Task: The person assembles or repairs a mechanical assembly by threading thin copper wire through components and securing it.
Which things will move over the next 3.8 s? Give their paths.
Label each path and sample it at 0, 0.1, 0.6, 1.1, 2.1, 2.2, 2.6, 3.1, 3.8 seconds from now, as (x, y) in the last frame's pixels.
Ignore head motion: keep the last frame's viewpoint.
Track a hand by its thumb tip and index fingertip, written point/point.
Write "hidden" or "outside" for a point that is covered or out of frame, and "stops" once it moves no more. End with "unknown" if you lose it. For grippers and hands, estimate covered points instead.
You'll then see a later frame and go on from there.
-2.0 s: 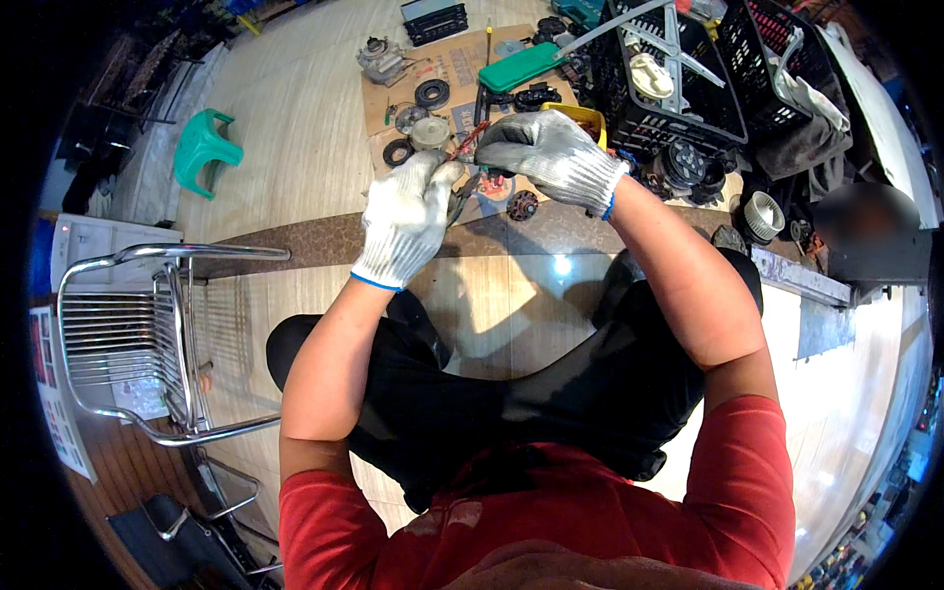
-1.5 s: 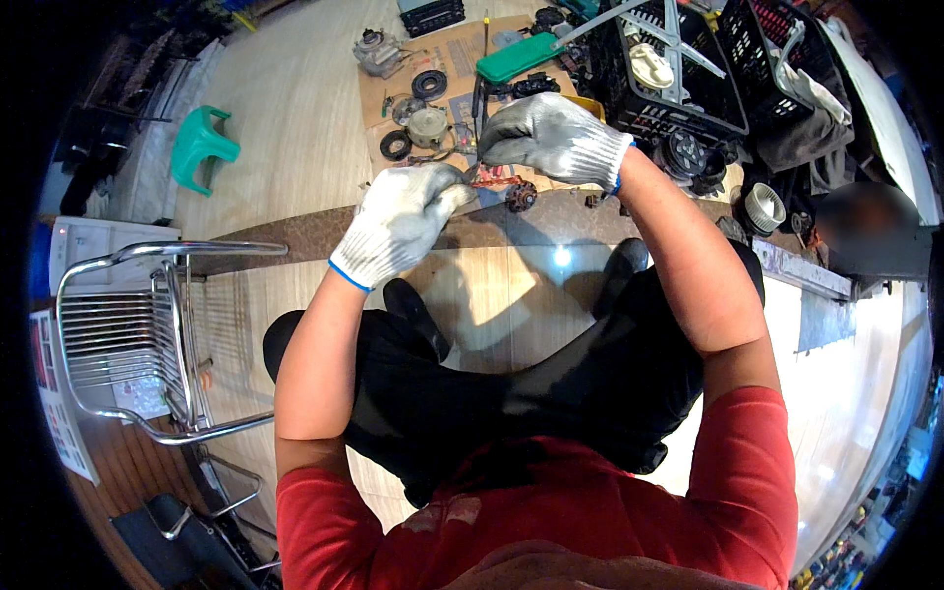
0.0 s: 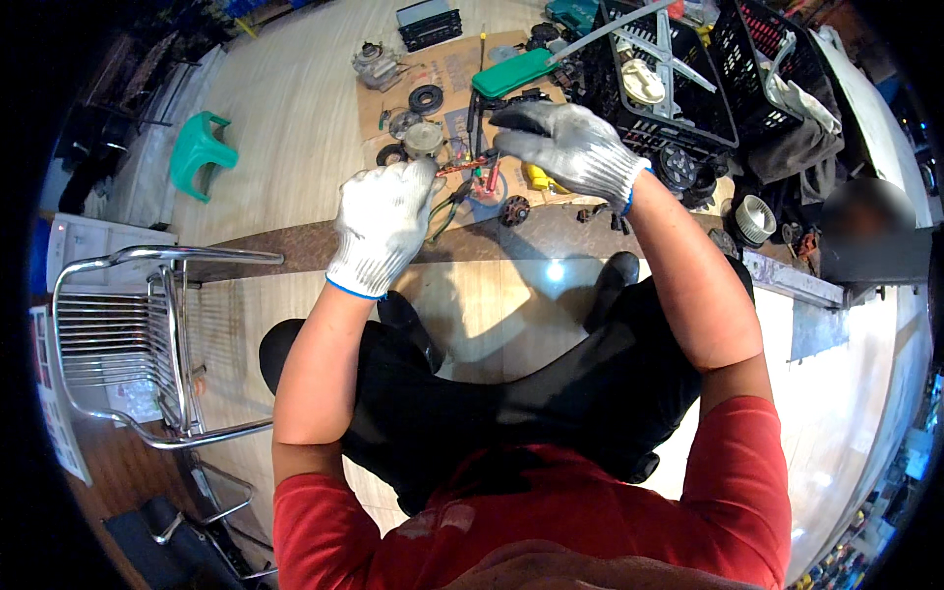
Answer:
thin twisted copper wire: (463, 167) (463, 171) (458, 180) (465, 172) (467, 170) (460, 175) (465, 184) (485, 211) (492, 188)
left hand: (435, 184)/(428, 173) (440, 186)/(432, 175) (451, 186)/(442, 183) (436, 170)/(446, 195) (443, 186)/(435, 178) (446, 187)/(438, 180) (451, 189)/(448, 190) (481, 210)/(465, 203) (472, 189)/(471, 206)
right hand: (498, 144)/(503, 127) (491, 162)/(493, 142) (473, 181)/(467, 172) (473, 187)/(461, 162) (501, 148)/(495, 133) (481, 175)/(476, 155) (497, 182)/(500, 174) (501, 217)/(508, 213) (511, 189)/(517, 177)

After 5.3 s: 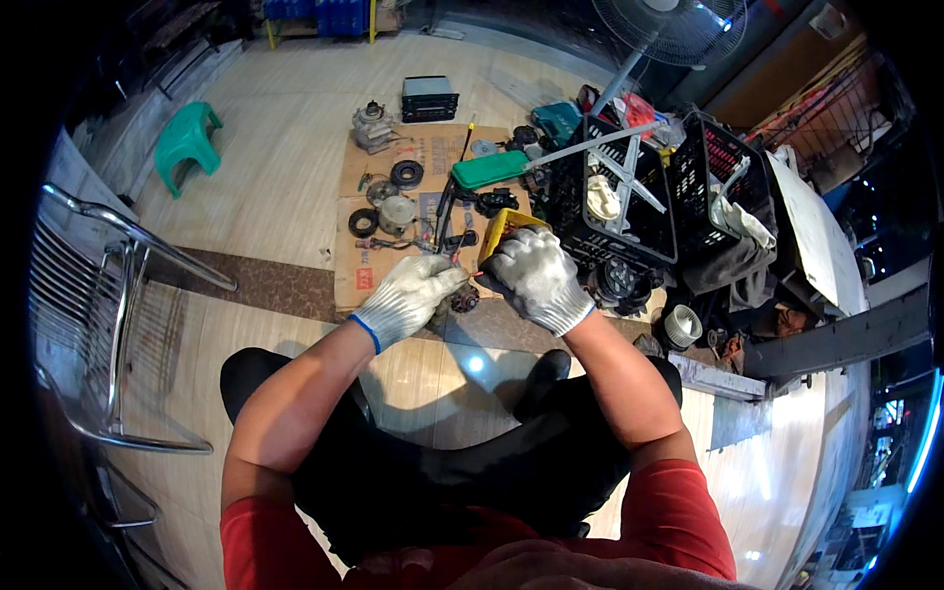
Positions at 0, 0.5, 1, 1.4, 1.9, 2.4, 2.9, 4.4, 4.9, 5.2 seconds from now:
thin twisted copper wire: (475, 276) (473, 283) (471, 277) (475, 276) (474, 273) (478, 272) (465, 244) (470, 272) (470, 277) (470, 282)
left hand: (464, 274)/(456, 283) (463, 279)/(456, 298) (460, 284)/(448, 277) (466, 283)/(456, 279) (459, 276)/(447, 273) (458, 279)/(445, 276) (449, 257)/(437, 260) (448, 276)/(441, 272) (438, 282)/(449, 273) (455, 289)/(443, 282)
right hand: (493, 276)/(504, 263) (505, 280)/(509, 269) (488, 286)/(498, 274) (491, 284)/(512, 276) (497, 283)/(515, 274) (505, 278)/(508, 273) (514, 258)/(519, 246) (506, 278)/(503, 262) (499, 284)/(501, 266) (504, 292)/(504, 278)

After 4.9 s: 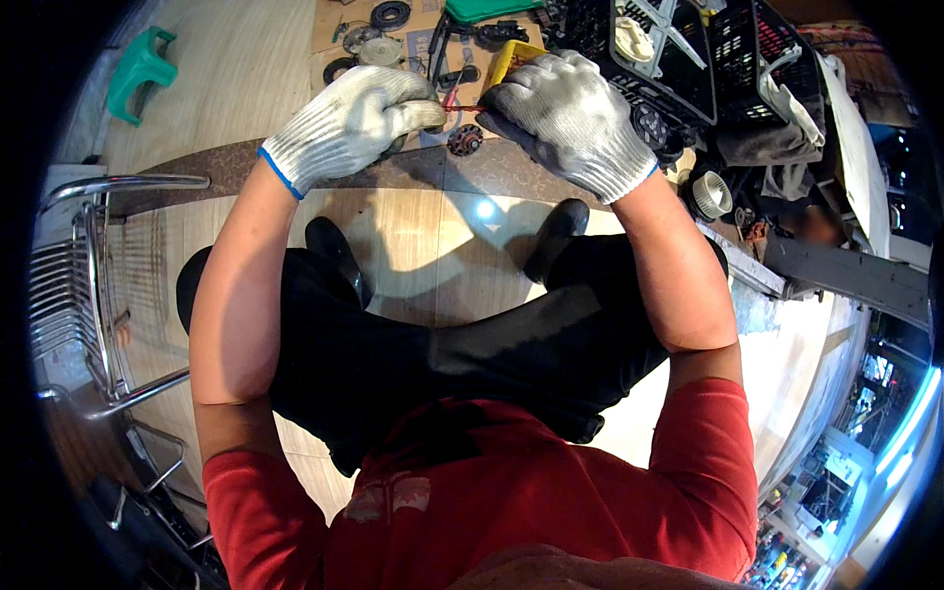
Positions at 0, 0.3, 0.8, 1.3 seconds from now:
thin twisted copper wire: (462, 108) (461, 114) (465, 78) (475, 73)
left hand: (417, 117)/(433, 106) (438, 123)/(425, 117) (401, 53)/(411, 70) (422, 72)/(434, 68)
right hand: (503, 116)/(506, 93) (510, 125)/(511, 107) (526, 89)/(540, 77) (521, 78)/(540, 68)

